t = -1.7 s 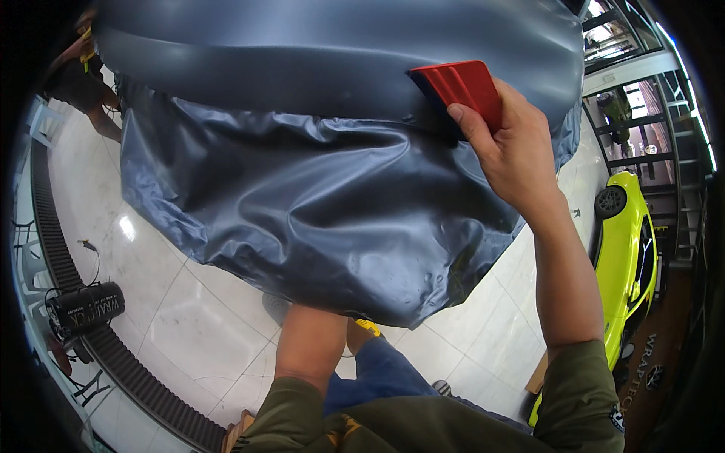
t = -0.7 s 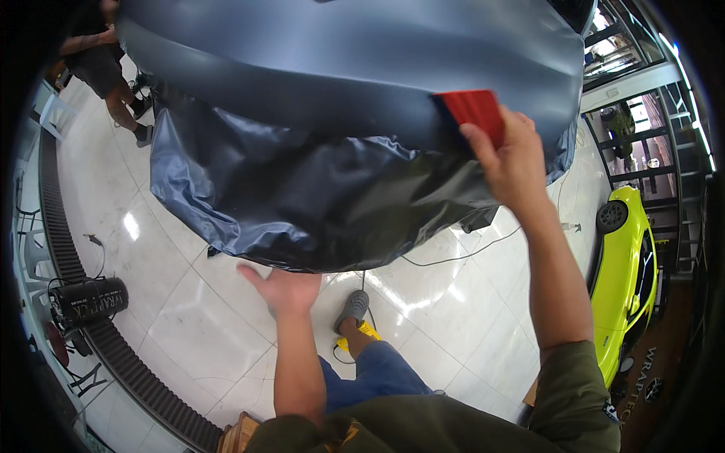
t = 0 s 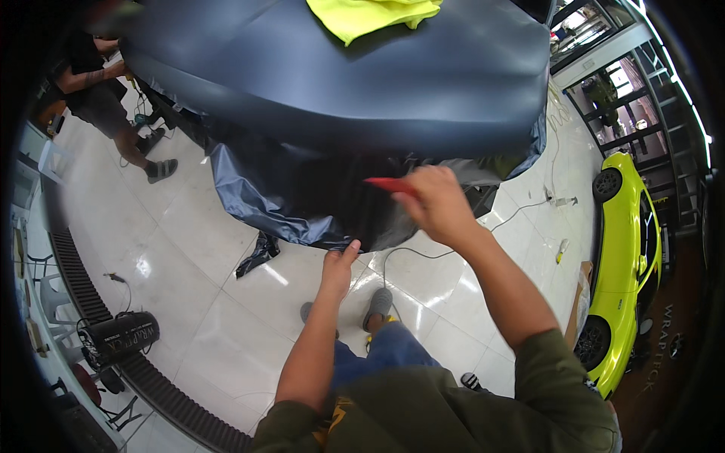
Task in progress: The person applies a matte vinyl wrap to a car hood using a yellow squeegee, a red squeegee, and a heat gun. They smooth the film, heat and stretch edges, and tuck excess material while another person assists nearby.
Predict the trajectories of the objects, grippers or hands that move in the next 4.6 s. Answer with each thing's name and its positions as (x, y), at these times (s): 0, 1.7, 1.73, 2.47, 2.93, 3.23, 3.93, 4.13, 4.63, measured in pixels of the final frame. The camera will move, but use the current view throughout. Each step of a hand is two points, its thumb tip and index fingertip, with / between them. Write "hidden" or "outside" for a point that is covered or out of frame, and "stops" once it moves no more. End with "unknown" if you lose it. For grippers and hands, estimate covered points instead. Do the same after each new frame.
red squeegee with blue felt edge: (391, 186) (389, 255) (382, 265) (348, 423) stops
matte blue-grey vinyl wrap film: (346, 164) (368, 168) (368, 168) (368, 168) (433, 189) (432, 135) (425, 199) (433, 189) (406, 97)
left hand: (357, 247)/(359, 243) (402, 121)/(424, 83) (397, 118)/(418, 82) (369, 254)/(385, 221) (387, 249)/(434, 198) (417, 162)/(439, 143) (401, 246)/(438, 234) (416, 226)/(451, 202) (429, 156)/(458, 101)
right hand: (411, 194)/(413, 185) (398, 277)/(400, 254) (401, 285)/(403, 253) (410, 220)/(402, 215) (448, 262)/(445, 231) (424, 218)/(417, 182) (413, 194)/(412, 175) (421, 178)/(420, 158) (379, 171)/(388, 123)

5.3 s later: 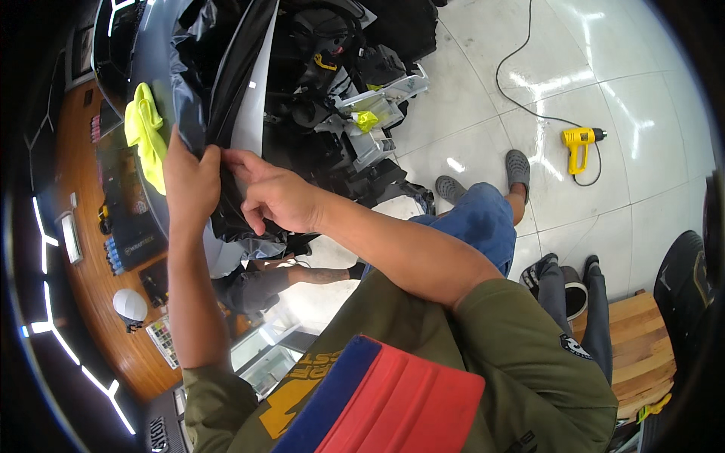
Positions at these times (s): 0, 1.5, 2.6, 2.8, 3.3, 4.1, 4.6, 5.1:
yellow heat gun: (579, 142) (579, 142) (579, 142) (579, 142) (595, 144) (596, 72) (525, 90) (478, 145)
matte blue-grey vinyl wrap film: (204, 91) (290, 78) (329, 101) (302, 79) (311, 81) (322, 85) (324, 88) (322, 106)
left hand: (209, 144)/(197, 121) (280, 156)/(235, 112) (391, 200)/(393, 161) (370, 231)/(367, 198) (332, 196)/(342, 174) (323, 214)/(323, 187) (337, 196)/(332, 175) (375, 195)/(363, 173)
right hand: (250, 204)/(226, 155) (298, 154)/(281, 155) (560, 166)/(556, 153) (575, 160)/(574, 156) (577, 167)/(584, 163) (605, 103)/(602, 98) (555, 128)/(554, 124) (470, 144)/(466, 156)

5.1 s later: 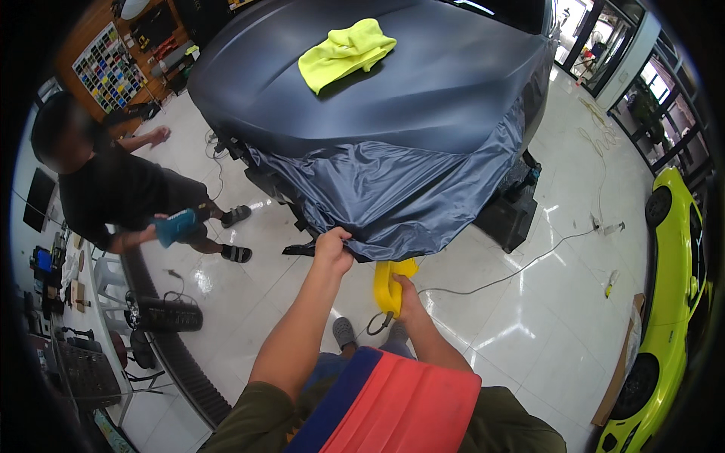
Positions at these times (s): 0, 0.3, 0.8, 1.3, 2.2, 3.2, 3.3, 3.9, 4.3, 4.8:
yellow heat gun: (392, 281) (389, 280) (383, 287) (383, 285) (501, 198) (380, 165) (371, 167) (388, 164) (467, 192) (503, 219)
matte blue-grey vinyl wrap film: (379, 181) (384, 183) (383, 185) (378, 183) (377, 186) (350, 185) (339, 184) (359, 182) (369, 182) (373, 182)
left hand: (345, 237)/(350, 223) (351, 238)/(356, 226) (351, 244)/(355, 230) (354, 244)/(358, 231) (362, 246)/(367, 237) (365, 247)/(369, 237) (366, 246)/(370, 237) (369, 246)/(371, 236) (363, 248)/(366, 234) (347, 250)/(352, 238)
right hand: (391, 276)/(382, 277) (391, 267)/(381, 268) (387, 263)/(374, 265) (389, 257)/(378, 261) (491, 255)/(517, 244) (393, 220)/(415, 199) (392, 218)/(412, 195) (411, 218)/(433, 193) (474, 252)/(501, 237) (505, 261)/(520, 249)

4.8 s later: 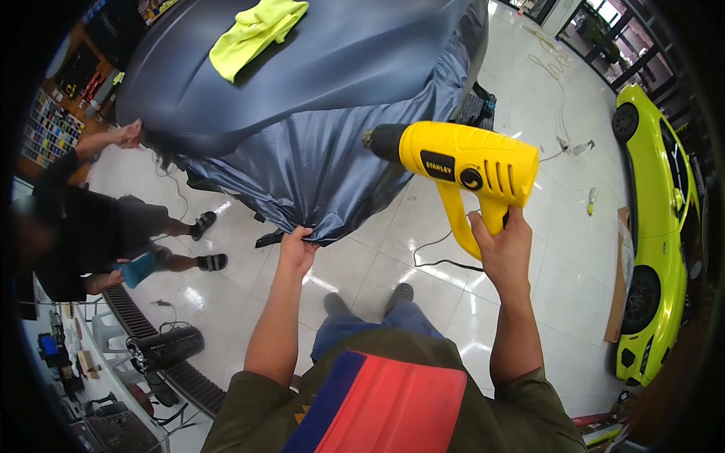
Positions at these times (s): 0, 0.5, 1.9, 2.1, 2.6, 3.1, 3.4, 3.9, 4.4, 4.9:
red squeegee with blue felt edge: (379, 408) (379, 408) (379, 408) (379, 408) (379, 408) (379, 408) (379, 408) (379, 408) (379, 408) (387, 382)
yellow heat gun: (464, 164) (520, 185) (429, 289) stops
matte blue-grey vinyl wrap film: (317, 153) (329, 145) (322, 150) (323, 152) (310, 152) (304, 155) (310, 149) (318, 147) (326, 150) (335, 154)
left hand: (309, 231)/(311, 216) (299, 232)/(301, 220) (317, 242)/(311, 226) (304, 242)/(279, 215) (279, 211)/(286, 195) (285, 220)/(290, 205) (274, 226)/(285, 200) (299, 190)/(297, 178) (304, 184)/(299, 177) (285, 204)/(303, 190)
right hand: (478, 211)/(492, 193) (527, 226)/(524, 213) (369, 203)/(357, 186) (371, 205)/(361, 191) (376, 205)/(364, 191) (377, 206)/(364, 191) (381, 209)/(366, 192) (379, 209)/(361, 193) (376, 200)/(359, 185) (339, 201)/(318, 176)

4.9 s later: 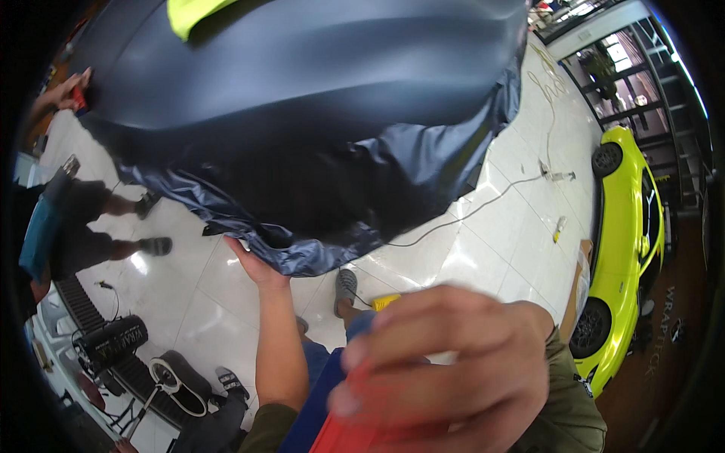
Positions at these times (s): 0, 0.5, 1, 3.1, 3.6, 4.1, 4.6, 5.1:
red squeegee with blue felt edge: (346, 413) (453, 100) (467, 96) (322, 126) (351, 83) (446, 88) (459, 81) (450, 79)
matte blue-grey vinyl wrap film: (317, 164) (321, 168) (316, 170) (242, 164) (242, 168) (249, 169) (243, 163) (246, 160)
left hand: (241, 227)/(267, 207) (271, 201)/(292, 194) (195, 226)/(220, 190) (239, 195)/(241, 168) (205, 191)/(217, 167) (248, 189)/(247, 176) (245, 188)/(247, 169) (255, 196)/(258, 170)
right hand: (387, 408)/(363, 397) (438, 110)/(445, 96) (443, 97)/(451, 92) (277, 143)/(287, 130) (277, 119)/(295, 116) (366, 94)/(383, 87) (374, 92)/(395, 78) (372, 93)/(396, 83)

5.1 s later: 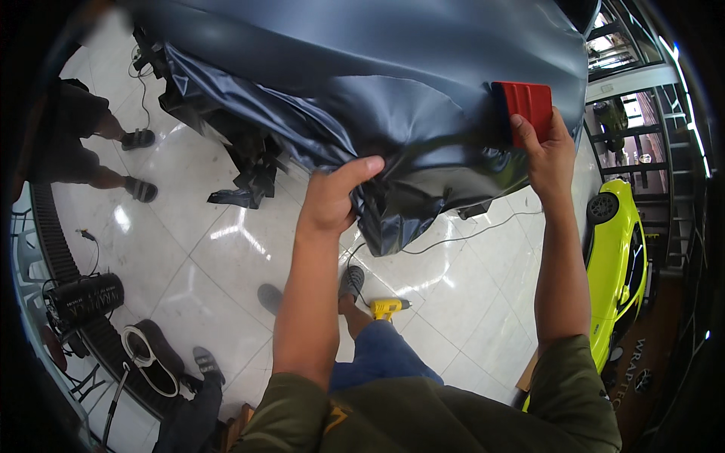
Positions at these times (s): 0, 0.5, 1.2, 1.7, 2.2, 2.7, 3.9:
red squeegee with blue felt edge: (522, 112) (320, 48) (507, 76) (519, 112) (514, 111) (387, 63) (514, 123)
matte blue-grey vinyl wrap film: (368, 125) (349, 130) (385, 131) (398, 131) (392, 131) (367, 128) (372, 143)
left hand: (372, 167)/(374, 141) (350, 188)/(348, 163) (359, 174)/(366, 157) (382, 150)/(386, 133) (376, 158)/(383, 139) (369, 172)/(370, 147) (332, 197)/(337, 171)
right hand: (515, 113)/(525, 111) (387, 59)/(391, 38) (495, 84)/(506, 83) (514, 116)/(523, 113) (508, 117)/(523, 109) (422, 76)/(438, 72) (498, 146)/(507, 140)

